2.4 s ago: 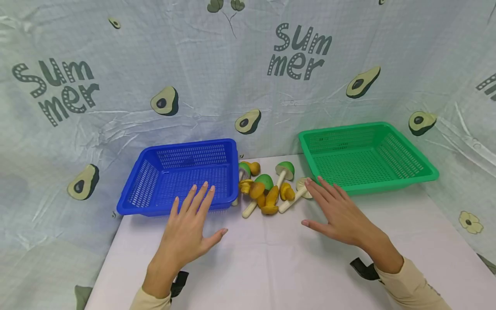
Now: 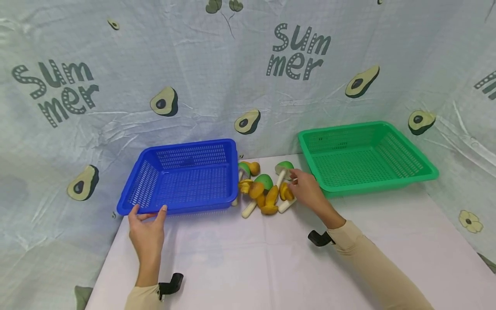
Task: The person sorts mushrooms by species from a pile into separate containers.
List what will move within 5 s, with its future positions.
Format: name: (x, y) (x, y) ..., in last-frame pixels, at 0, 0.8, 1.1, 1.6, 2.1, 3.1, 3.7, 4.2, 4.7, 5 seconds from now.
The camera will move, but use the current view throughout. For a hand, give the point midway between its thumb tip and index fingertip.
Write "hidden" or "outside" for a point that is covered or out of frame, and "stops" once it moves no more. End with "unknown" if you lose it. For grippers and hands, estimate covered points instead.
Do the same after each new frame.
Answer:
yellow toy mushroom: (286, 192) (283, 197) (283, 199) (285, 198) (285, 198) (276, 183) (269, 180) (259, 174) (245, 166) (237, 164)
right hand: (286, 178) (282, 191) (281, 194) (280, 193) (281, 188) (274, 174) (267, 171) (258, 165) (245, 159) (238, 157)

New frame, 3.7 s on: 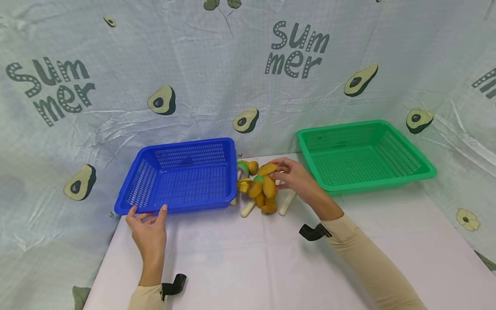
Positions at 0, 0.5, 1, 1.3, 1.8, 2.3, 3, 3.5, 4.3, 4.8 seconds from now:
yellow toy mushroom: (268, 179) (258, 174) (244, 167) (237, 165) (229, 163) (224, 160) (218, 158) (191, 173) stops
right hand: (266, 170) (257, 164) (244, 158) (236, 156) (229, 154) (222, 151) (217, 149) (224, 146) (240, 162) (251, 173)

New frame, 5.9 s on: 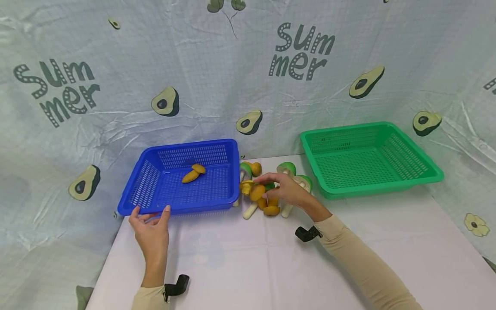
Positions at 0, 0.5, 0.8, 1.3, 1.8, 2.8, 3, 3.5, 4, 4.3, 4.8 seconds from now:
yellow toy mushroom: (259, 195) (262, 197) (263, 197) (264, 198) (263, 198) (267, 191) (265, 189) (259, 185) (254, 181) (250, 178) (243, 174)
right hand: (256, 189) (257, 194) (258, 194) (260, 193) (260, 194) (264, 183) (263, 181) (256, 176) (251, 171) (247, 168) (241, 164)

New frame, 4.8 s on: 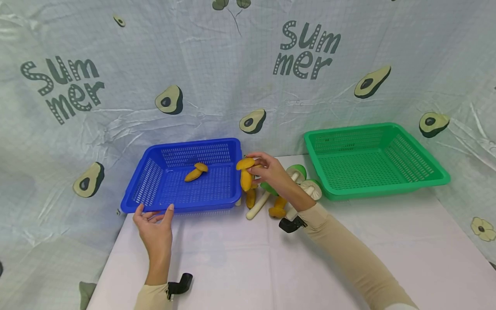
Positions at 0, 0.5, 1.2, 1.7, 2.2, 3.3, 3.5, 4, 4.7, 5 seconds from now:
yellow toy mushroom: (246, 173) (238, 168) (231, 165) (227, 163) (224, 156) (226, 173) stops
right hand: (243, 163) (237, 158) (230, 156) (227, 154) (226, 148) (254, 156) (258, 160) (265, 169) (271, 184) (272, 187)

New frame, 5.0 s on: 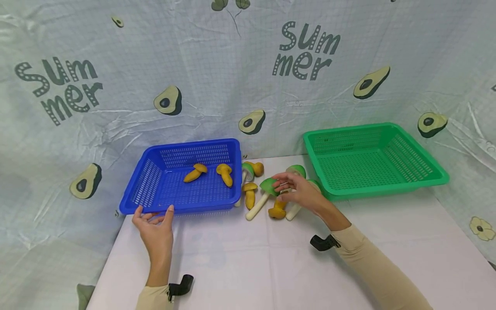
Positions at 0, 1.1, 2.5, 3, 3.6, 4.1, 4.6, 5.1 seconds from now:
yellow toy mushroom: (278, 208) (275, 216) (275, 217) (274, 210) (268, 197) (262, 190) (256, 179) (248, 173)
right hand: (272, 188) (271, 205) (267, 211) (267, 200) (264, 187) (256, 179) (251, 168) (246, 162)

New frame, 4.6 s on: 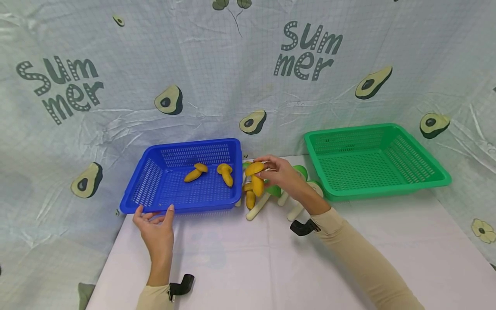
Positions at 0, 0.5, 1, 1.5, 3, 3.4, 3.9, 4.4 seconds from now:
yellow toy mushroom: (257, 178) (249, 172) (240, 167) (233, 166) (211, 180) stops
right hand: (251, 168) (247, 162) (237, 158) (230, 156) (234, 151) (240, 160) (243, 174) (244, 175)

